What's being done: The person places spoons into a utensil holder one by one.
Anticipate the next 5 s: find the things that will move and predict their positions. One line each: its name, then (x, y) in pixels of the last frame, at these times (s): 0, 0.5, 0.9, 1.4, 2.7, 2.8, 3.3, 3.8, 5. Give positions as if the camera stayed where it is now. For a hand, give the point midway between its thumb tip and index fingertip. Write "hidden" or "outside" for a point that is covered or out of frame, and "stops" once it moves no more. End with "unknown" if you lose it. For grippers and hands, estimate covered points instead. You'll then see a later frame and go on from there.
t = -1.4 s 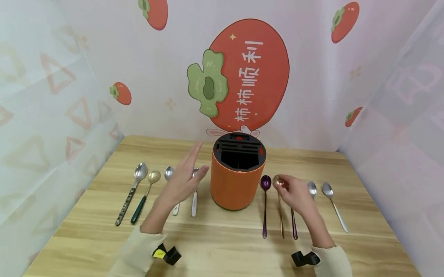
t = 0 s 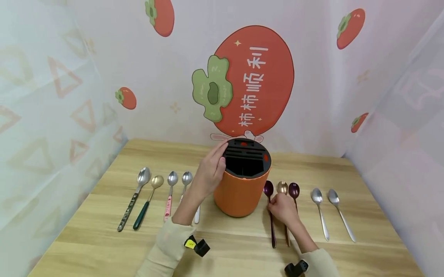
long purple spoon: (271, 211) (273, 204) (278, 192) (283, 182) (277, 148) (276, 145) (271, 133) (261, 145) (249, 159)
right hand: (268, 209) (270, 199) (276, 188) (281, 177) (276, 145) (276, 143) (270, 130) (259, 140) (248, 153)

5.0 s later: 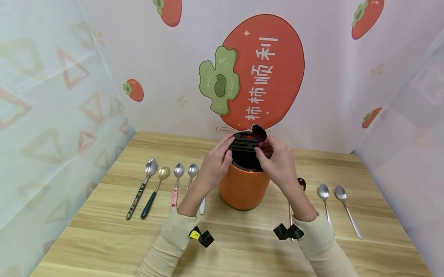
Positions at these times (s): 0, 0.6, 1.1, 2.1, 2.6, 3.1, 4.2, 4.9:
long purple spoon: (255, 154) (248, 153) (247, 160) stops
long copper spoon: (290, 210) (290, 210) (290, 210) (290, 210) (290, 210) (290, 207) (296, 203) (304, 188)
right hand: (255, 148) (257, 150) (273, 153) (291, 181) (293, 194) (290, 204) (293, 194) (303, 179)

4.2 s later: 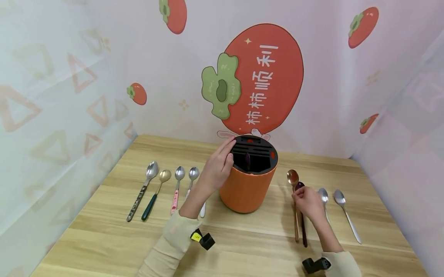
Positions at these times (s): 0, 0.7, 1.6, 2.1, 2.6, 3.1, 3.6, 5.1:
long copper spoon: (296, 204) (304, 189) (300, 167) (294, 153) (289, 139) (286, 128) (280, 125) (255, 154)
right hand: (292, 197) (302, 182) (298, 162) (294, 149) (289, 137) (284, 126) (279, 123) (256, 150)

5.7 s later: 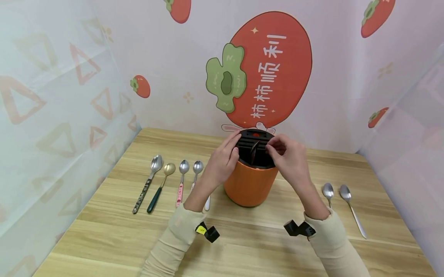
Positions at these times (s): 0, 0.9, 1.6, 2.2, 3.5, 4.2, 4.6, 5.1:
long purple spoon: (306, 207) (306, 207) (306, 207) (306, 207) (306, 207) (305, 205) (306, 199) (306, 188)
right hand: (265, 147) (291, 152) (302, 175) (302, 190) (305, 198) (308, 193) (309, 184) (310, 173)

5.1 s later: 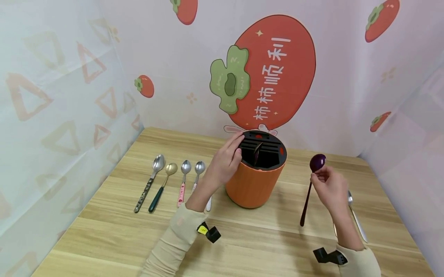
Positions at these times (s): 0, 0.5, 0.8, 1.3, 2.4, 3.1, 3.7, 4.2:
long purple spoon: (309, 189) (308, 177) (310, 168) (311, 152) (304, 118) (276, 136) (269, 152) (267, 155)
right hand: (312, 175) (313, 165) (314, 156) (316, 142) (309, 110) (279, 127) (268, 147) (264, 155)

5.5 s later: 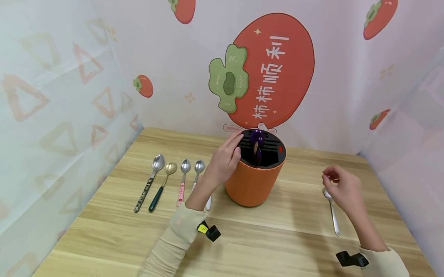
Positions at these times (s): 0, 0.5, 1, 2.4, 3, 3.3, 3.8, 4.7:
small silver spoon: (332, 209) (332, 209) (332, 208) (335, 211) (330, 201) (325, 192) (317, 180) (308, 161)
right hand: (322, 176) (331, 191) (332, 205) (331, 206) (326, 197) (321, 188) (315, 174) (308, 156)

